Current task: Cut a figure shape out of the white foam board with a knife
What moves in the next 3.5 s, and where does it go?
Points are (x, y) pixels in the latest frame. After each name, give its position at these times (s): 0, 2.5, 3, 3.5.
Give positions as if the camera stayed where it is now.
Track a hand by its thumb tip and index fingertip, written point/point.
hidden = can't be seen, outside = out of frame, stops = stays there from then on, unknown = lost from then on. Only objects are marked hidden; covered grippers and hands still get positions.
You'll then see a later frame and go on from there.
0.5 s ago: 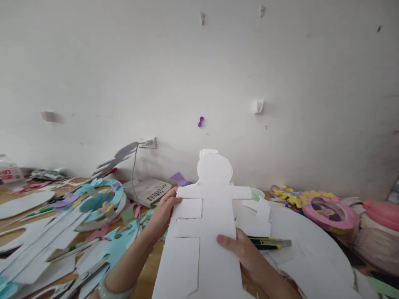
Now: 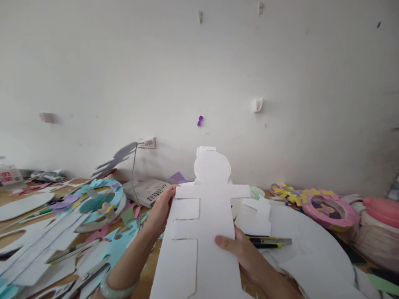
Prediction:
white foam board figure: (209, 236) (252, 226) (254, 231) (255, 235)
long white foam offcut: hidden hidden (182, 191) (171, 216)
right hand: (215, 237)/(210, 224) (264, 198)/(260, 203) unknown

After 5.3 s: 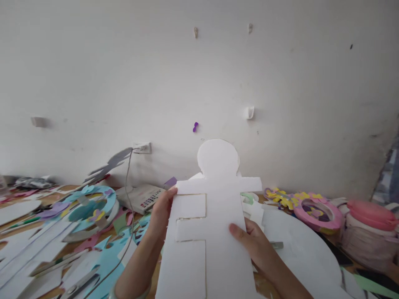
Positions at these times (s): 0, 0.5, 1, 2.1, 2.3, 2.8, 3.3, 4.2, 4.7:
white foam board figure: (217, 233) (216, 233) (216, 233) (219, 231) (217, 233) (218, 234) (226, 234) (232, 234) (231, 237)
square white foam offcut: (190, 206) (191, 206) (190, 208) (192, 210) (190, 209) (190, 216) (198, 210) (181, 215) (169, 219)
left hand: (178, 188)/(189, 188) (189, 192)/(189, 182) (197, 204)/(198, 195) (196, 204)/(202, 191) (195, 197)/(191, 188) (200, 205)/(189, 187) (204, 201)/(207, 193) unknown
right hand: (229, 223)/(218, 225) (227, 223)/(217, 224) (228, 226)/(219, 228) (231, 225)/(220, 223) (227, 225)/(217, 223) (223, 233)/(218, 226) (235, 222)/(228, 215) (242, 229)/(228, 222) (238, 222)/(232, 212)

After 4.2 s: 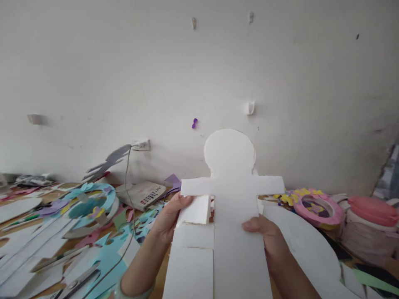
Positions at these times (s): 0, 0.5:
square white foam offcut: (178, 212) (166, 216)
right hand: (241, 225)/(226, 219) (237, 219)/(231, 208)

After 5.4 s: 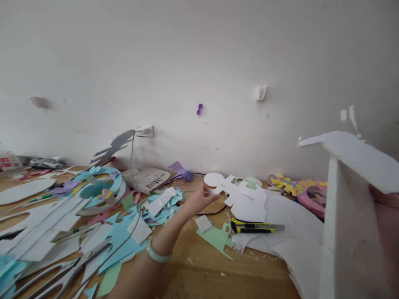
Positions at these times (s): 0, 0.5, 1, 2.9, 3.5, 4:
white foam board figure: hidden hidden (277, 226) (275, 225) (251, 226) (273, 244)
large tapered white foam offcut: hidden hidden (231, 213) (230, 227) (216, 220) (233, 241)
small white foam strip: hidden hidden hidden (240, 189) (232, 185) (243, 198)

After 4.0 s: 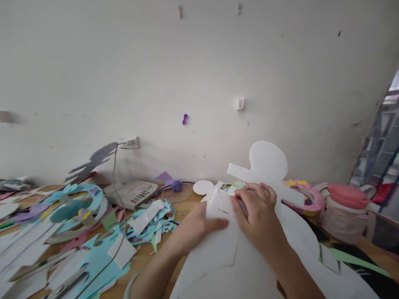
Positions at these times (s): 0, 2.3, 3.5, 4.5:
white foam board figure: (252, 245) (268, 248) (252, 253) (251, 261)
large tapered white foam offcut: (215, 248) hidden (142, 230) (142, 230)
small white foam strip: (226, 203) hidden (221, 213) (218, 229)
right hand: (234, 198)/(234, 203) (254, 183)/(254, 196) (232, 194)/(229, 207) (267, 238)/(278, 241)

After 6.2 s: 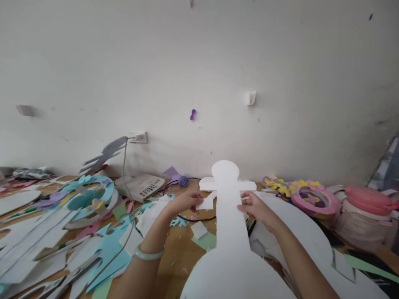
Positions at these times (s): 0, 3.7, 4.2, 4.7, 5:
white foam board figure: (232, 237) (76, 201) (179, 200) (212, 213) (213, 213)
small white foam strip: (206, 202) hidden (154, 179) (183, 185) (182, 187)
small white foam rectangle: hidden (241, 194) (243, 187) (246, 179) (248, 182)
left hand: (209, 198)/(208, 201) (106, 165)/(110, 178) (169, 184)/(163, 175) (197, 187)/(191, 183) (198, 189)/(191, 184)

